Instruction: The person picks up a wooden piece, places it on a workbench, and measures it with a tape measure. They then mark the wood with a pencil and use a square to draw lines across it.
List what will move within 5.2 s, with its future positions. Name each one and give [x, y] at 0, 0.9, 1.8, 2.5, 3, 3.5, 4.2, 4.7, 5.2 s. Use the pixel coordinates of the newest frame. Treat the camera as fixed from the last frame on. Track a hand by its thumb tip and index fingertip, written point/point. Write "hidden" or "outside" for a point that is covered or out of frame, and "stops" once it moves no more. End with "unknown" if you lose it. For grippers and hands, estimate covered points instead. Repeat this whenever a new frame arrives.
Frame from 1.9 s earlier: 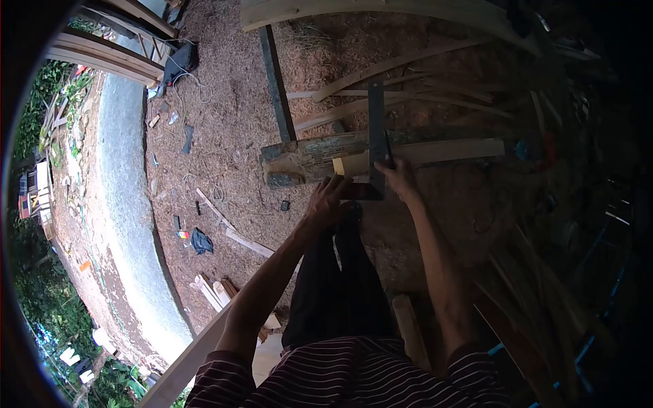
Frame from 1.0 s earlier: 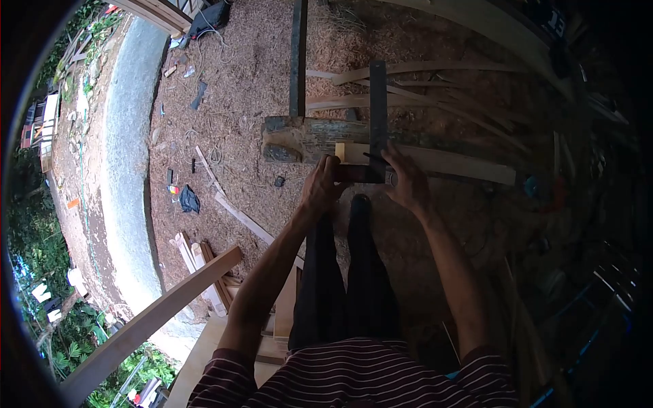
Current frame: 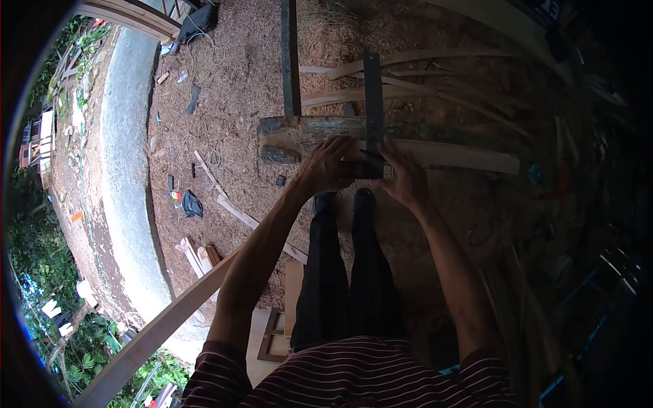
dark pencil: [373, 153] [373, 153] [378, 152] stops
left hand: [351, 176]/[351, 137] [351, 179]/[354, 148] [349, 183]/[357, 155] [347, 181]/[352, 155] [343, 179]/[352, 164] [344, 178]/[352, 166] [347, 179]/[357, 163] [347, 179]/[356, 164] [344, 181]/[346, 150]

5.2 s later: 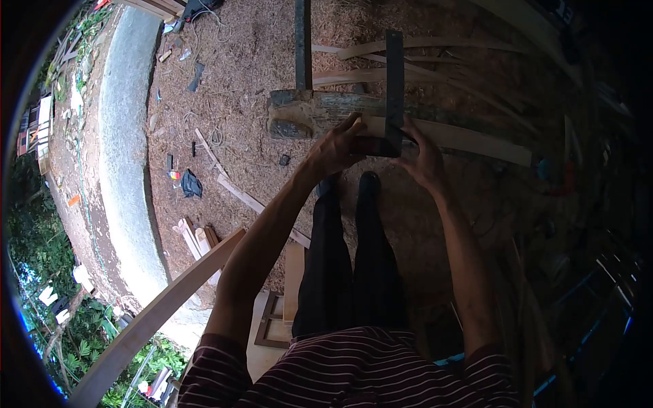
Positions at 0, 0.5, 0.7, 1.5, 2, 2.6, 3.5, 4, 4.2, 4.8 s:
dark pencil: [402, 133] [399, 131] [399, 130] [401, 130] [413, 130] [403, 127] [404, 129] [405, 127] [446, 111] [421, 144]
left hand: [362, 157]/[366, 125] [366, 152]/[361, 111] [367, 153]/[362, 111] [372, 152]/[373, 113] [373, 154]/[372, 113] [373, 155]/[373, 115] [373, 154]/[388, 107] stops
right hand: [396, 162]/[406, 116] [395, 160]/[405, 113] [397, 159]/[405, 118] [396, 159]/[403, 120] [402, 145]/[417, 118] [397, 137]/[401, 117] [399, 138]/[401, 114] [400, 138]/[401, 114] [433, 118]/[426, 113] [398, 128]/[404, 124]

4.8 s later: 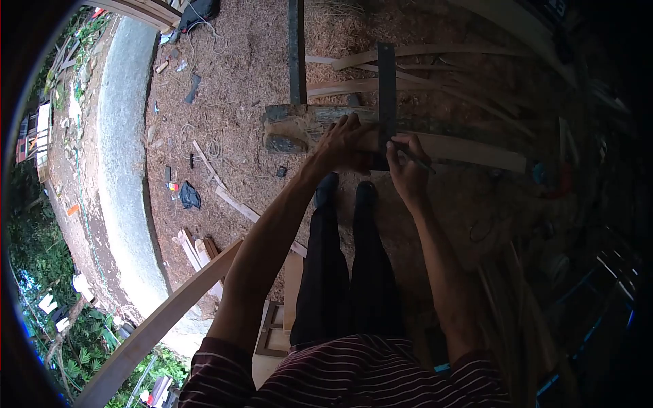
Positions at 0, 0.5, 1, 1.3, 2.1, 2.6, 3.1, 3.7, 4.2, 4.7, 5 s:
metal try square with dark red handle: [388, 110] [386, 105] [386, 105] [385, 106] [386, 106] [385, 103] [388, 108] [411, 132] [407, 152] [408, 111] [359, 120]
dark pencil: [413, 158] [400, 162] [391, 158] [388, 157] [385, 169] [397, 114] [399, 176] hidden hidden hidden hidden
left hand: [365, 172]/[380, 124] [371, 171]/[382, 125] [371, 172]/[383, 126] [370, 170]/[381, 127] [371, 161]/[381, 123] [365, 171]/[378, 124] [367, 166]/[378, 123] [360, 168]/[353, 143] [374, 197]/[372, 192] [375, 203]/[375, 183] [359, 206]/[349, 191]
right hand: [390, 143]/[396, 139] [382, 141]/[389, 143] [381, 143]/[387, 142] [381, 141]/[386, 141] [378, 156]/[384, 157] [377, 131]/[388, 134] [396, 160]/[402, 157] [419, 187]/[423, 181] [409, 196]/[408, 188] [397, 149]/[399, 146] [374, 152]/[374, 146]

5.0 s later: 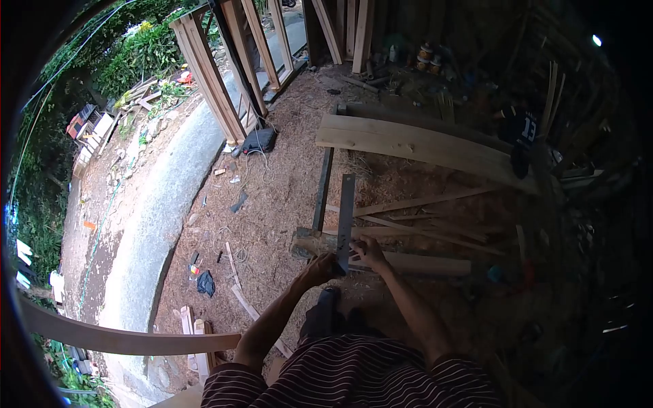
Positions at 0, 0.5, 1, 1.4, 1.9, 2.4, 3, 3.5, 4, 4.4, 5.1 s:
metal try square with dark red handle: [344, 228] [323, 237] [328, 240] [324, 238] [325, 238] [326, 231] stops
dark pencil: hidden [384, 257] [385, 270] [385, 266] [385, 262] [389, 259] [388, 244] [387, 239] [385, 237] [386, 242] [386, 247]
short pale wooden plank: [411, 263] [411, 263] [407, 267] [406, 267] [407, 264] [409, 264] [408, 257] [406, 253] [405, 251] [405, 253] [404, 265]
left hand: [340, 275]/[335, 263] [315, 275]/[313, 260] [312, 262]/[315, 257] [312, 264]/[315, 256] [312, 270]/[317, 253] [347, 261]/[349, 243] [352, 244]/[351, 230] [349, 247]/[349, 227] [350, 244]/[351, 225] [349, 244]/[350, 227] [351, 249]/[353, 231]
right hand: [349, 244]/[351, 244] [383, 263]/[381, 251] [388, 275]/[386, 255] [381, 272]/[386, 253] [388, 267]/[385, 250] [394, 262]/[390, 247] [392, 248]/[390, 236] [391, 242]/[388, 231] [388, 238]/[387, 230] [386, 254]/[386, 229] [385, 258]/[388, 240]

